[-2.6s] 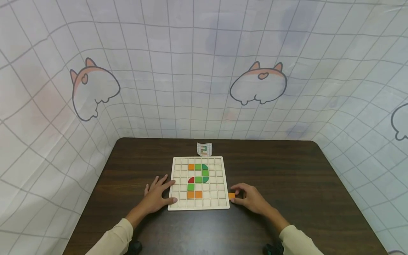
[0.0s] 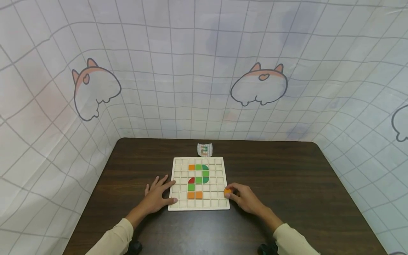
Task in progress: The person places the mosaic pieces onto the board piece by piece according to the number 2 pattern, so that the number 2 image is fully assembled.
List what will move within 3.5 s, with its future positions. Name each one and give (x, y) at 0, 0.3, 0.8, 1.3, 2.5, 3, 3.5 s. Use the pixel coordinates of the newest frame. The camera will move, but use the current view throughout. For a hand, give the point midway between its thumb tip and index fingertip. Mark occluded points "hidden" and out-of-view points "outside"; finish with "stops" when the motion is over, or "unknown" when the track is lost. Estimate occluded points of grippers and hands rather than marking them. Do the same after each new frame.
orange square mosaic tile: (228, 192) (223, 190) (213, 192) (208, 193) (207, 194) (207, 194) hidden
right hand: (224, 190) (220, 189) (211, 191) (206, 192) stops

